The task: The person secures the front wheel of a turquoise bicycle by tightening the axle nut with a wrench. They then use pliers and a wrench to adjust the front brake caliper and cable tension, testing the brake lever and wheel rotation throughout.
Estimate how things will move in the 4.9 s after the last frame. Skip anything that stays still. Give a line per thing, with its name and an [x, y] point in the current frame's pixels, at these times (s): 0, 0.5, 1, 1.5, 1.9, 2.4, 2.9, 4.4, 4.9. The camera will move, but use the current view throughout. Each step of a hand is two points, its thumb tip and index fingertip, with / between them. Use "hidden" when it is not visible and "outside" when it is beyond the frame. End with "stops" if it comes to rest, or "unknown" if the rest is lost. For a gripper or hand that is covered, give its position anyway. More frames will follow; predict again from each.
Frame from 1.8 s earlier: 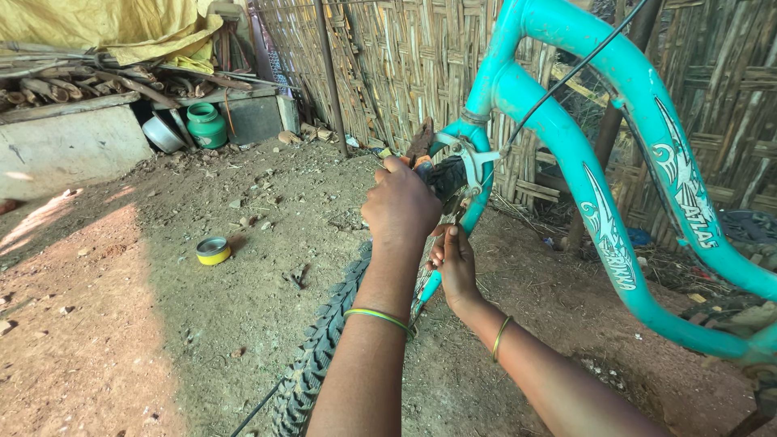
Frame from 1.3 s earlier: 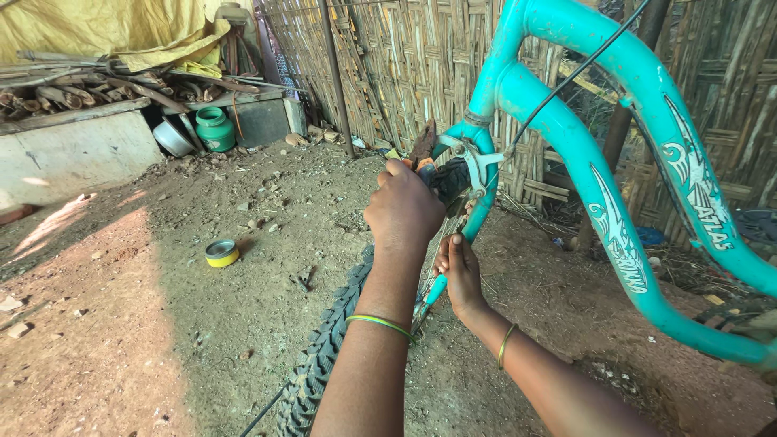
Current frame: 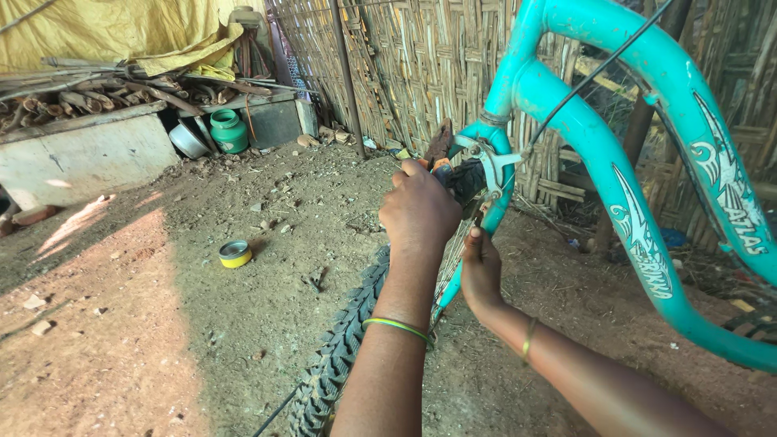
pliers with orange and dark handles: [436, 154] [431, 155] [421, 159] [411, 168] [399, 154] [459, 232] [559, 311] outside outside
small silver wrench: [478, 218] [484, 224] [487, 227] [534, 333] [766, 228] outside outside outside [695, 192]
left hand: [442, 192]/[409, 175] [444, 194]/[407, 171] [445, 194]/[404, 174] [434, 191]/[399, 173] [431, 190]/[387, 164] [535, 238]/[514, 241] [590, 353]/[565, 313] outside outside
right hand: [474, 229]/[465, 252] [478, 231]/[475, 242] [495, 246]/[495, 258] [554, 362]/[541, 368] [766, 252]/[735, 252] outside outside outside [724, 204]/[690, 186]

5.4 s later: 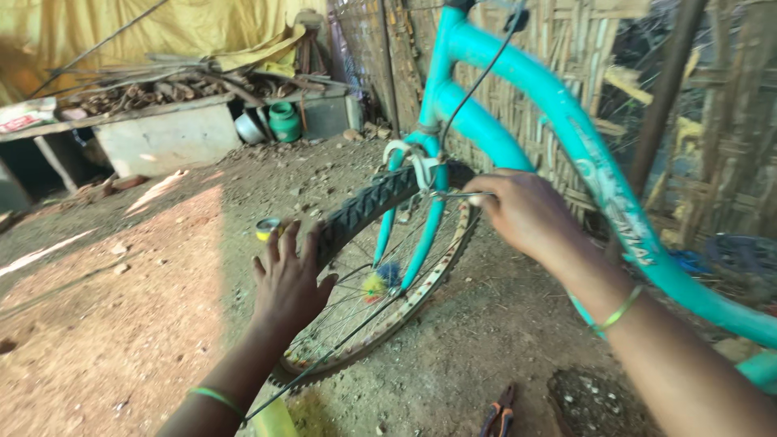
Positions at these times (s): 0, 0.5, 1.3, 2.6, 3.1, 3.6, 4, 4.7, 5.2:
small silver wrench: [455, 195] [458, 187] [448, 180] [454, 193] [439, 212] [425, 210] [431, 196] [451, 170] [438, 195]
left hand: [335, 276]/[315, 218] [306, 273]/[308, 219] [311, 272]/[312, 219] [312, 273]/[312, 218] [312, 271]/[310, 221] [310, 273]/[307, 221] [311, 276]/[312, 216] [313, 278]/[314, 221] [306, 281]/[310, 227]
right hand: [479, 198]/[470, 190] [478, 188]/[469, 184] [464, 178]/[455, 176] [468, 200]/[462, 196] [439, 227]/[428, 229] [425, 215]/[415, 230] [430, 186]/[429, 199] [448, 177]/[429, 176] [435, 208]/[433, 194]

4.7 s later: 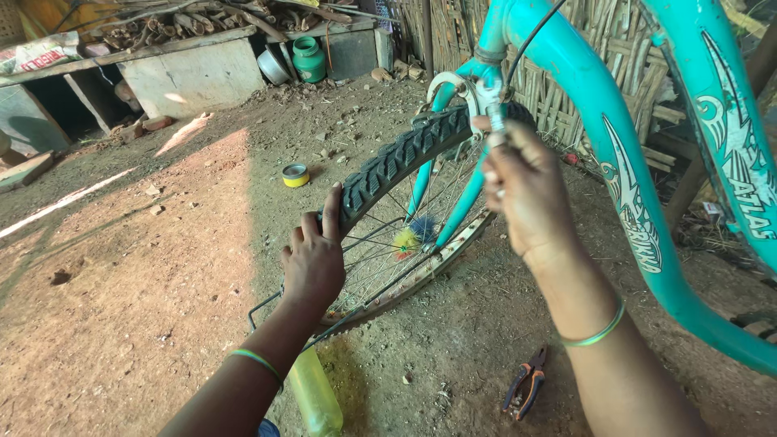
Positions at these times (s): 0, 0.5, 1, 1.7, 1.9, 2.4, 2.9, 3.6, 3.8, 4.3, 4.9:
small silver wrench: [497, 127] [479, 159] [500, 179] [479, 171] [477, 170] [473, 172] [475, 166] [459, 165] [459, 161] [457, 168] [459, 168]
left hand: [330, 250]/[330, 186] [322, 253]/[326, 194] [313, 256]/[320, 193] [316, 254]/[323, 192] [316, 254]/[324, 191] [315, 254]/[323, 190] [317, 253]/[323, 189] [328, 245]/[319, 189] [323, 248]/[316, 190] [314, 263]/[312, 198] [315, 270]/[320, 201]
right hand: [493, 136]/[468, 135] [474, 174]/[473, 157] [506, 186]/[501, 172] [495, 182]/[486, 167] [491, 187]/[484, 171] [483, 193]/[485, 173] [482, 174]/[482, 183] [460, 168]/[465, 188] [461, 168]/[466, 181] [457, 172]/[458, 189] [461, 172]/[456, 192]

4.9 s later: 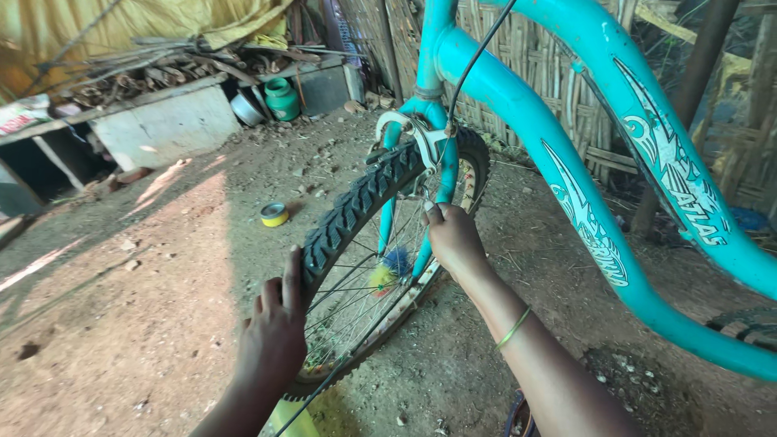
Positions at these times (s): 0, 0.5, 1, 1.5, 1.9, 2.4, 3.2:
small silver wrench: [427, 202] [427, 203] [429, 210] [407, 226] [429, 194] [456, 175] [447, 173]
left hand: [287, 323]/[286, 252] [287, 319]/[287, 248] [290, 326]/[282, 254] [283, 312]/[285, 239] [284, 312]/[283, 239] [285, 311]/[280, 243] [295, 309]/[288, 242]
right hand: [429, 206]/[427, 225] [426, 207]/[427, 223] [434, 210]/[431, 222] [410, 239]/[404, 254] [424, 211]/[410, 217] [462, 181]/[466, 172] [457, 173]/[458, 175]

